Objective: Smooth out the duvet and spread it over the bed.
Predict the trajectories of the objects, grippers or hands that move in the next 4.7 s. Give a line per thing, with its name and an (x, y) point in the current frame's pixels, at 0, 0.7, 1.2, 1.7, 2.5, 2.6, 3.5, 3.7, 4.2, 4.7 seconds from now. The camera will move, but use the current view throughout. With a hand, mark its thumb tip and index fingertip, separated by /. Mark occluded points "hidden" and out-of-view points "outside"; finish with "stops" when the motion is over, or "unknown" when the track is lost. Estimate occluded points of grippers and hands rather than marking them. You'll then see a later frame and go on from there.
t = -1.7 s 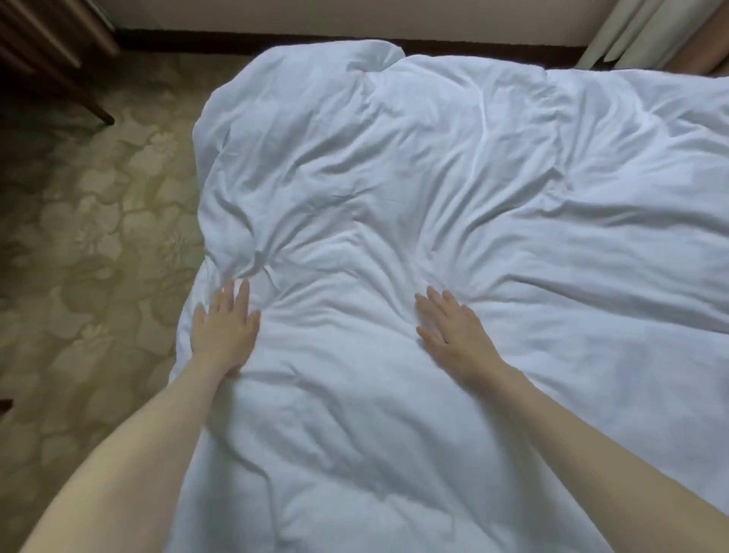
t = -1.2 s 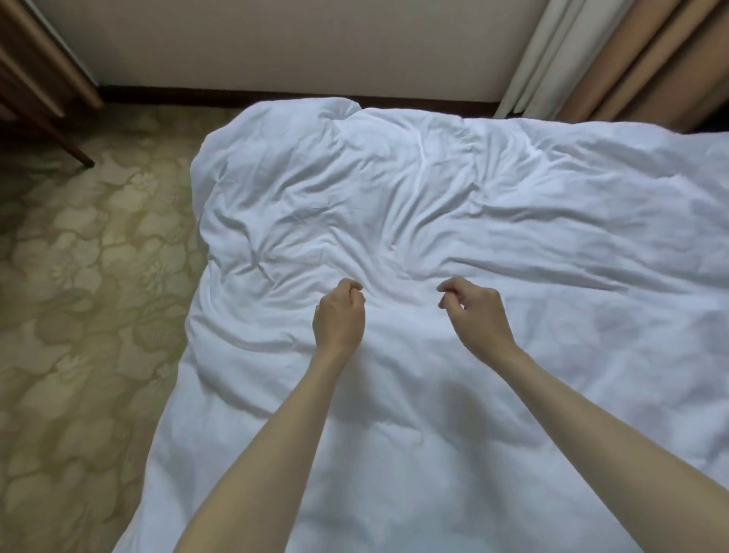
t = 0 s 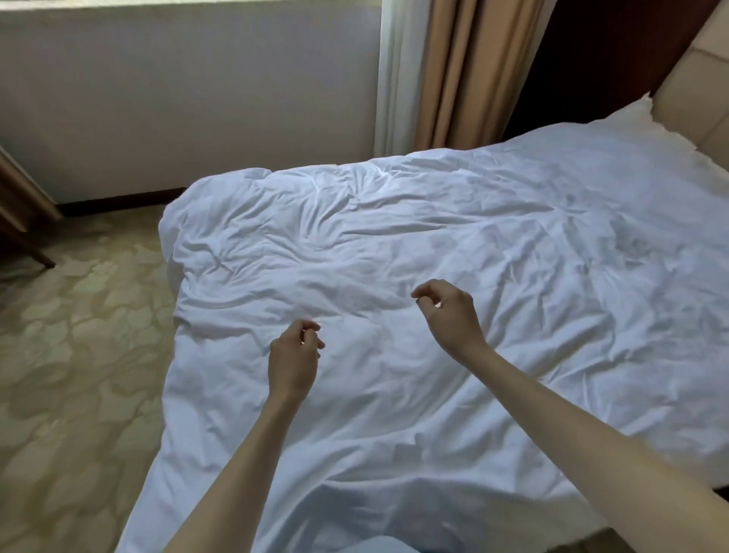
white duvet: (456, 257) (438, 283) (410, 278) (448, 274) (448, 274) (448, 274) (448, 274) (448, 274) (448, 274) (683, 237)
left hand: (306, 333)/(320, 329) (340, 370)/(332, 350) (282, 410)/(269, 397) (350, 440)/(332, 417) (609, 336)/(628, 341) (631, 332)/(652, 339) outside outside outside outside
right hand: (426, 299)/(412, 299) (382, 364)/(378, 342) (376, 379)/(372, 366) (476, 374)/(462, 362) (709, 339)/(698, 339) outside/(724, 331) outside outside outside outside

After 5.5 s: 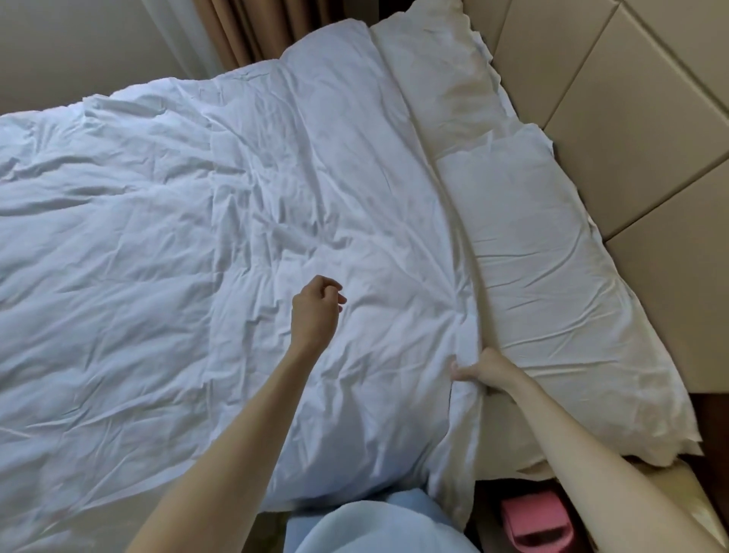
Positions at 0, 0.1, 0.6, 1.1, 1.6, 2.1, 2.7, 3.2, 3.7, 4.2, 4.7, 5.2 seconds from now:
white duvet: (165, 245) (163, 247) (140, 284) (128, 314) (132, 319) (163, 266) (163, 266) (163, 266) (163, 266) (187, 225) (192, 217) (202, 223)
left hand: (324, 290)/(340, 289) (323, 297)/(338, 296) (294, 354)/(312, 353) (259, 406)/(278, 405) (288, 405)/(307, 404) (295, 300)/(314, 301) (247, 185)/(266, 186) (247, 109)/(260, 111) (265, 95)/(268, 90) (288, 119)/(286, 106) (300, 106)/(296, 92) (309, 120)/(305, 108)
right hand: (453, 377)/(459, 369) (462, 377)/(467, 368) (482, 389)/(489, 381) (503, 421)/(512, 419) (503, 438)/(501, 434) (465, 301)/(460, 307) (399, 156)/(393, 164) (362, 66)/(358, 70) (359, 55)/(366, 39) (348, 63)/(372, 55) (378, 10)/(385, 18) (365, 54)/(370, 41)

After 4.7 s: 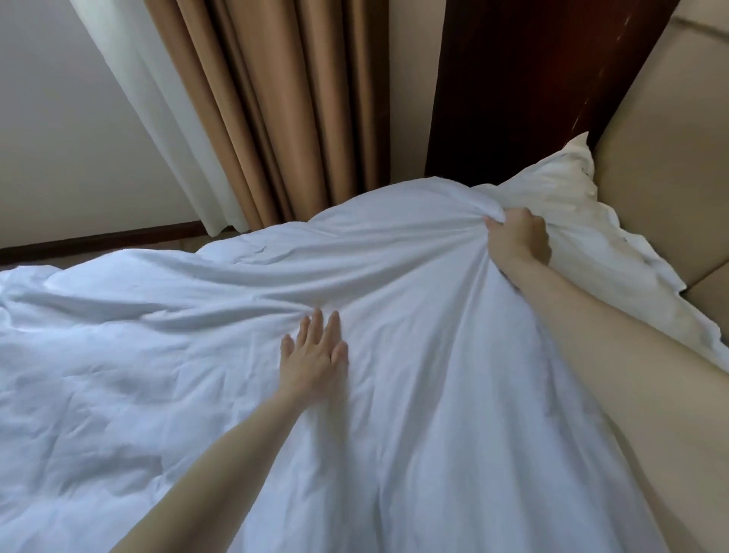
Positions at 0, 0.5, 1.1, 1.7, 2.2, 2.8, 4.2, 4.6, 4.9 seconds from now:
white duvet: (125, 479) (151, 464) (92, 526) stops
left hand: (338, 340)/(332, 310) (349, 345)/(343, 319) (349, 445)/(359, 426) unknown
right hand: (495, 214)/(501, 220) (458, 265)/(465, 243) (487, 287)/(481, 275) unknown

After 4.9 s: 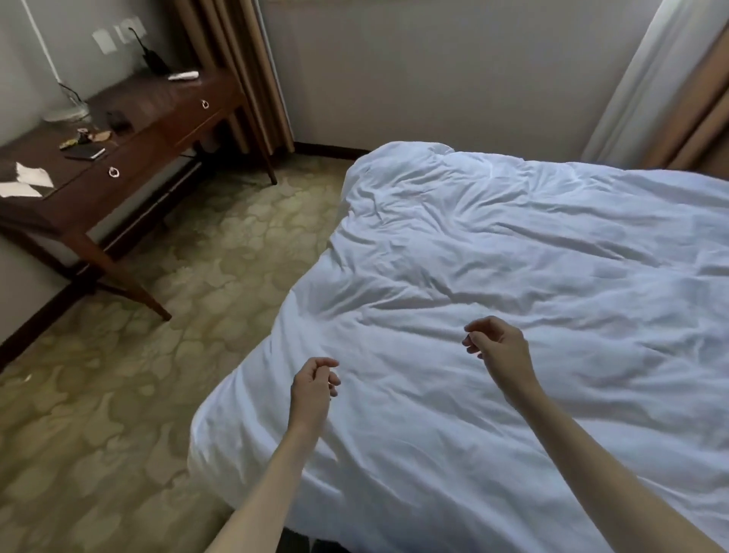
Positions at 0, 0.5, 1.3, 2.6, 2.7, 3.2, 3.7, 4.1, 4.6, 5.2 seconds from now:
white duvet: (581, 302) (581, 302) (345, 349) (247, 354) (253, 354) (308, 346) (599, 331) stops
left hand: (320, 371)/(337, 367) (237, 364)/(247, 363) (192, 441)/(205, 446) (79, 429)/(53, 436) (47, 458)/(38, 456) (127, 455)/(139, 449) (153, 388)/(170, 389) (268, 298)/(283, 298) (329, 224)/(337, 224) (352, 215)/(338, 217)
right hand: (474, 337)/(465, 333) (355, 336)/(346, 330) (259, 420)/(262, 411) (220, 387)/(217, 391) (214, 388)/(206, 395) (224, 421)/(212, 421) (253, 394)/(239, 390) (366, 312)/(352, 309) (428, 238)/(416, 232) (421, 215)/(419, 213)

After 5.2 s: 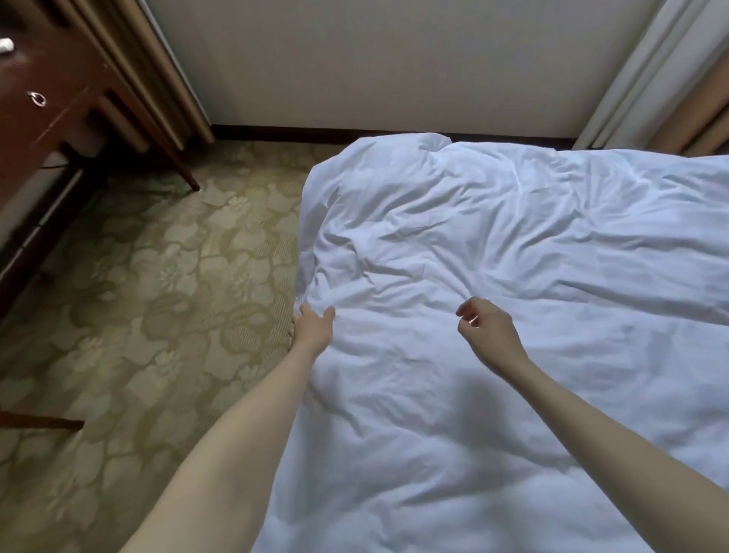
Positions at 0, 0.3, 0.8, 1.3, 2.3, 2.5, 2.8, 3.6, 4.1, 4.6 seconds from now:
white duvet: (621, 365) (571, 338) (565, 330) (530, 299) (544, 317) (550, 313) (646, 355) stops
left hand: (329, 307)/(305, 305) (348, 289)/(320, 282) (356, 250)/(322, 248) (320, 210)/(317, 221) (333, 257)/(328, 254) (321, 246)/(325, 254) (355, 231)/(369, 231) (336, 302)/(371, 298) (317, 117)/(332, 140) (355, 151)/(337, 147)
right hand: (464, 323)/(458, 316) (436, 320)/(443, 297) (440, 281)/(441, 268) (432, 262)/(427, 254) (454, 275)/(445, 267) (457, 270)/(446, 262) (463, 256)/(447, 254) (664, 336)/(636, 332) (523, 173)/(499, 175) (444, 190)/(437, 181)

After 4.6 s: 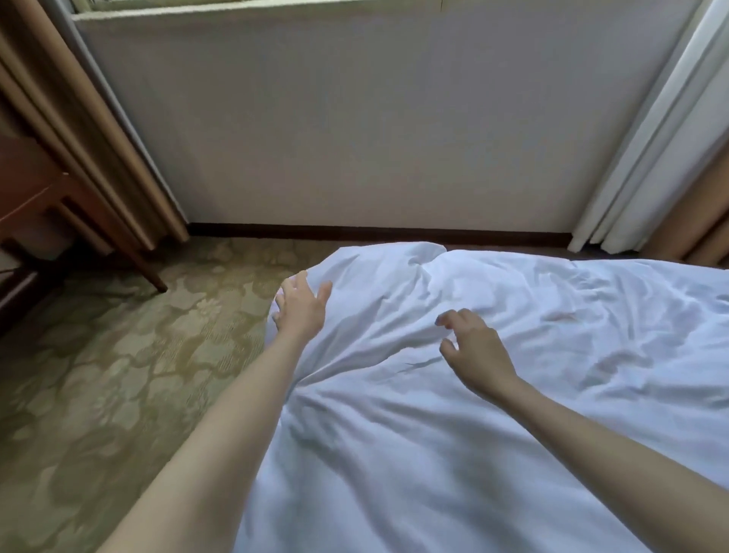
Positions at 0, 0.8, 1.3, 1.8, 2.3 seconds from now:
white duvet: (604, 479) (537, 424) (562, 391) (594, 446) (535, 391)
left hand: (326, 282)/(303, 273) (362, 302)/(367, 314) (419, 431)/(412, 432) (353, 289)/(357, 284) (329, 260)/(334, 256)
right hand: (449, 338)/(437, 322) (469, 292)/(462, 274) (367, 341)/(394, 291) (407, 208)/(389, 182) (422, 256)/(420, 222)

